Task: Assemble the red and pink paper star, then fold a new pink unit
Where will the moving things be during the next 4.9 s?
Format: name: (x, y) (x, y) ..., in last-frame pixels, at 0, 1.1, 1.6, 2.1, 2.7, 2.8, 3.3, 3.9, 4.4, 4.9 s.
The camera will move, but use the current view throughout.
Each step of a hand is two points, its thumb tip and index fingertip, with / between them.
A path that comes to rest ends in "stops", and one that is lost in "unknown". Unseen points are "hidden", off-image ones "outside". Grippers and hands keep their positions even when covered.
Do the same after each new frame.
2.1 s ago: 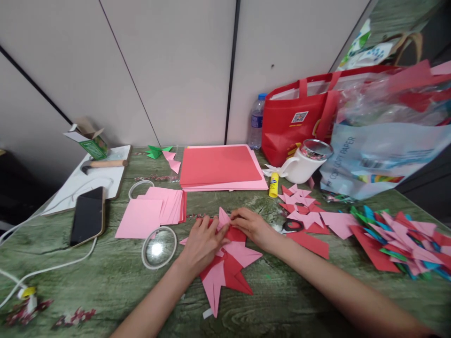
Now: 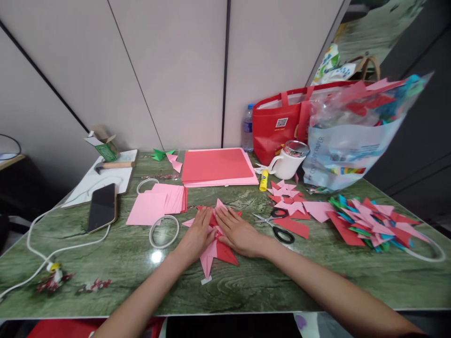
left hand: (214, 229)/(215, 211) (213, 243)/(210, 222) (183, 227)/(178, 206) (192, 227)/(189, 206) (219, 245)/(221, 222) (219, 245)/(221, 222) (220, 246)/(221, 221) (221, 247)/(220, 220) (223, 249)/(224, 225) (222, 237)/(222, 225)
right hand: (218, 240)/(213, 217) (215, 248)/(210, 221) (215, 248)/(210, 216) (210, 236)/(207, 209) (217, 240)/(213, 216) (217, 241)/(214, 215) (228, 230)/(223, 208) (226, 229)/(221, 211) (225, 229)/(221, 211) (229, 211)/(226, 209)

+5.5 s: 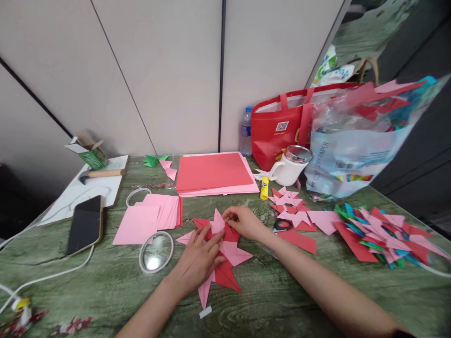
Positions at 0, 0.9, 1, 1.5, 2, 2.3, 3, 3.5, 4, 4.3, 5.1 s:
right hand: (231, 222)/(221, 221) (228, 222)/(218, 223) (229, 222)/(218, 223) (224, 223)/(220, 226) (223, 222)/(221, 225) (222, 222)/(220, 224) (225, 222)/(219, 226) (228, 224)/(221, 226) (229, 224)/(225, 228) (227, 224)/(225, 227) (232, 233)/(224, 232)

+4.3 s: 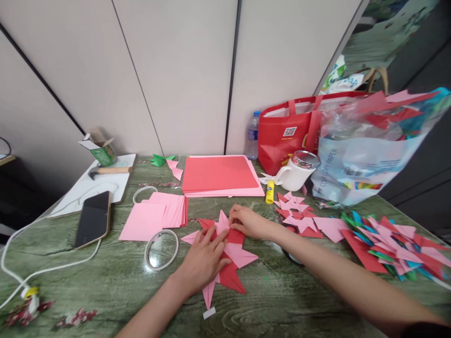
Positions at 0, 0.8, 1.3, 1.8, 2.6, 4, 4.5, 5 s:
left hand: (229, 261)/(228, 245) (226, 255)/(226, 247) (213, 247)/(229, 236) (207, 240)/(215, 225) (216, 266)/(221, 249) (206, 260)/(208, 244) (182, 246)/(184, 232) (183, 253)/(193, 241)
right hand: (232, 226)/(230, 228) (237, 234)/(229, 233) (218, 286)/(216, 254) (216, 290)/(217, 253) (227, 260)/(216, 245) (233, 260)/(214, 247) (233, 262)/(214, 248) (226, 257)/(213, 247)

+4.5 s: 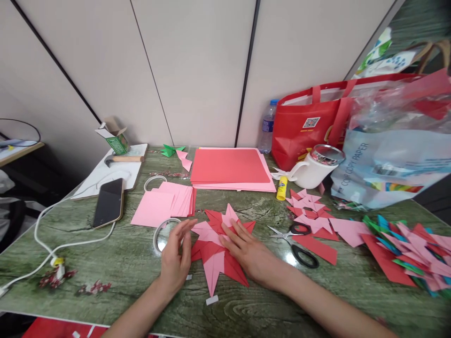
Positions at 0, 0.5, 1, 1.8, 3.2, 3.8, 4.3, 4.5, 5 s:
left hand: (188, 235)/(190, 222) (188, 241)/(198, 231) (222, 250)/(229, 237) (235, 251)/(227, 246) (219, 242)/(220, 244) (217, 242)/(220, 243) (230, 256)/(222, 249) (231, 258)/(226, 244) (229, 258)/(231, 240)
right hand: (237, 254)/(219, 239) (230, 248)/(218, 238) (228, 250)/(219, 234) (244, 228)/(219, 205) (245, 274)/(231, 274) (207, 268)/(199, 253) (265, 234)/(252, 224) (266, 222)/(263, 215) (250, 230)/(251, 233)

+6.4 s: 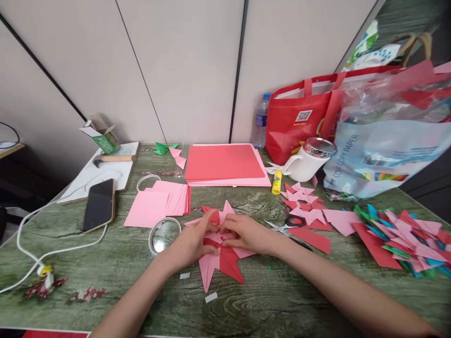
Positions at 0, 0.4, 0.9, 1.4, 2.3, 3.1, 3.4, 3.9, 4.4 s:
left hand: (216, 251)/(218, 211) (211, 243)/(218, 210) (211, 237)/(217, 212) (208, 231)/(218, 211) (197, 222)/(198, 221) (198, 245)/(202, 237) (196, 247)/(201, 237) (199, 246)/(198, 241) (189, 208)/(189, 207)
right hand: (223, 247)/(221, 237) (219, 239)/(220, 238) (221, 234)/(221, 236) (220, 235)/(219, 238) (220, 243)/(213, 238) (220, 243)/(210, 229) (220, 242)/(211, 233) stops

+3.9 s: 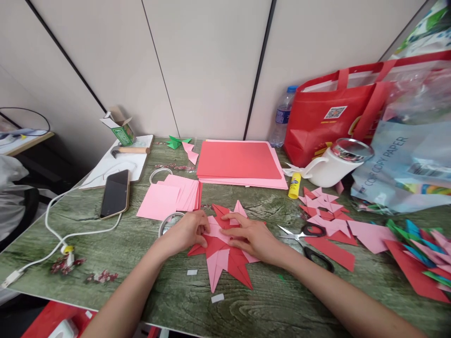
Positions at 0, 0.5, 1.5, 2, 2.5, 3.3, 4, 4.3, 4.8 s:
left hand: (207, 243)/(207, 238) (199, 204)/(200, 203) (228, 244)/(234, 237) (227, 249)/(233, 237) stops
right hand: (229, 242)/(220, 235) (229, 241)/(220, 235) (228, 242)/(223, 218) (269, 217)/(267, 209) (267, 227)/(265, 234) (258, 225)/(252, 233) (250, 229)/(253, 229) (246, 227)/(248, 230) (244, 234)/(246, 233)

